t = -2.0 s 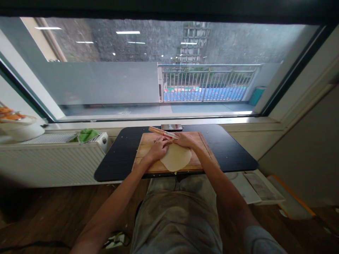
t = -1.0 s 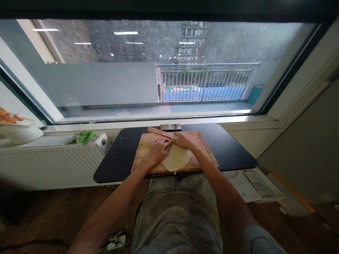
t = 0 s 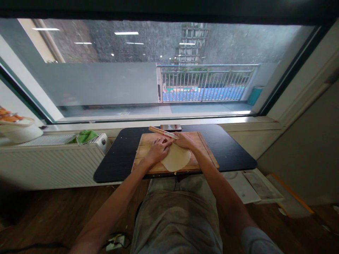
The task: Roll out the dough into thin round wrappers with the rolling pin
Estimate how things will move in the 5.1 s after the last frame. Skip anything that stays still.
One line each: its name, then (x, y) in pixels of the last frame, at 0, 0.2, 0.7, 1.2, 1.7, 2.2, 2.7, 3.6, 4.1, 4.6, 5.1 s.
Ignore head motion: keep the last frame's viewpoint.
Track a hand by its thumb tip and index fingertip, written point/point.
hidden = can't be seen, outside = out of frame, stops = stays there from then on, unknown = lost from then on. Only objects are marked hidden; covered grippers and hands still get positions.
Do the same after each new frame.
left hand: (168, 146)/(173, 143) (168, 147)/(174, 142) (168, 145)/(170, 144) (157, 142)/(161, 140) (157, 140)/(161, 140) (158, 140)/(161, 139) (159, 141)/(161, 139) (168, 146)/(171, 143) stops
right hand: (171, 139)/(172, 138) (171, 139)/(173, 138) (169, 139)/(171, 138) (169, 140)/(172, 137) (169, 139)/(173, 137) (171, 140)/(173, 138) (170, 140)/(172, 138) (171, 140)/(172, 135) (170, 140)/(173, 138) (174, 139)/(173, 136) (176, 136)/(174, 131)

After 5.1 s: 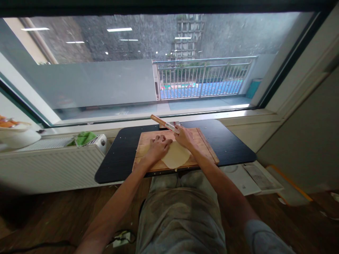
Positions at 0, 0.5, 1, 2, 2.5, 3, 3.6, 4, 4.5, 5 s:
flat round dough sheet: (175, 155) (176, 154) (175, 155) (167, 149) (168, 150) (164, 146) (169, 154) (171, 156) (168, 151) (168, 150)
left hand: (168, 144)/(172, 142) (168, 143)/(170, 139) (172, 145)/(166, 144) (156, 138)/(153, 137) (158, 139)/(155, 139) (155, 137)/(154, 138) (161, 142)/(160, 141) (166, 145)/(165, 143) (160, 141)/(158, 137) (160, 138)/(159, 139)

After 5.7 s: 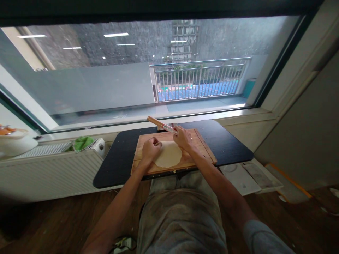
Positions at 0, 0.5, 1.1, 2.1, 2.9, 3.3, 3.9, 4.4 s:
wooden rolling pin with label: (168, 128) (168, 130) (168, 130) (168, 130) (167, 131) (166, 134) (165, 141) (170, 154)
left hand: (159, 144)/(159, 144) (161, 144)/(161, 145) (158, 145)/(158, 138) (161, 146)/(160, 140) (158, 144)/(160, 143) (156, 144)/(156, 141) (144, 136)/(145, 138) (157, 148)/(162, 139)
right hand: (175, 134)/(172, 129) (176, 135)/(172, 130) (175, 135)/(171, 130) (176, 136)/(171, 131) (176, 136)/(172, 132) (174, 138)/(170, 134) (173, 144)/(171, 140) (176, 151)/(176, 146)

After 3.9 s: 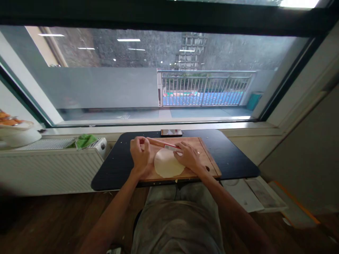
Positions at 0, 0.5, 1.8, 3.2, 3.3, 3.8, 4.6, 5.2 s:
wooden rolling pin with label: (168, 146) (172, 160) (172, 154) (171, 163) (171, 160) (171, 152) (170, 164) (170, 151)
left hand: (148, 139)/(148, 141) (159, 152)/(165, 143) (158, 148)/(163, 142) (153, 154)/(154, 155) (153, 151)/(154, 153) (156, 145)/(155, 147) (152, 158)/(153, 160) (156, 144)/(155, 146)
right hand: (176, 150)/(174, 146) (178, 158)/(179, 153) (185, 153)/(181, 148) (186, 152)/(183, 149) (186, 150)/(183, 147) (185, 144)/(182, 144) (182, 153)/(184, 158) (181, 141)/(183, 145)

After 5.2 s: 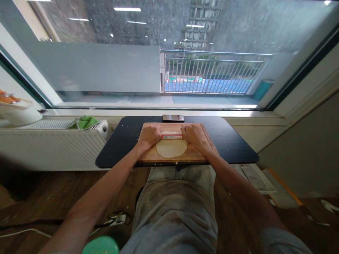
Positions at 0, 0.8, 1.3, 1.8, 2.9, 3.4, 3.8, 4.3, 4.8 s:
wooden rolling pin with label: (172, 137) (172, 144) (172, 142) (172, 135) (172, 139) (172, 135) (171, 145) (171, 142) (172, 135)
left hand: (158, 129)/(156, 131) (158, 136)/(156, 139) (158, 133)/(156, 138) unknown
right hand: (183, 127)/(185, 132) (182, 134)/(185, 139) (183, 132)/(185, 135) (182, 126)/(183, 130) (183, 129)/(184, 133) (182, 127)/(183, 131) (182, 135)/(184, 139) (182, 132)/(184, 136) (181, 124)/(184, 129)

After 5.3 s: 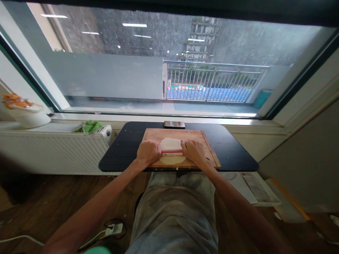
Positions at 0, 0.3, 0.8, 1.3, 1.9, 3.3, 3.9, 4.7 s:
wooden rolling pin with label: (172, 153) (171, 154) (172, 142) (172, 142) (171, 154) (173, 154) (173, 145) (173, 146)
flat round dough sheet: (172, 152) (172, 152) (172, 152) (172, 152) (172, 152) (172, 152) (173, 147) (173, 145)
left hand: (157, 145)/(155, 148) (157, 146)/(154, 150) (159, 135)/(156, 138) (159, 135)/(157, 139) (157, 145)/(154, 149) (160, 144)/(157, 148) (160, 138)/(158, 142) (161, 138)/(157, 142)
right hand: (182, 141)/(184, 148) (182, 142)/(184, 149) (181, 132)/(183, 136) (181, 133)/(183, 138) (181, 142)/(183, 148) (182, 143)/(184, 149) (182, 137)/(184, 142) (182, 136)/(184, 141)

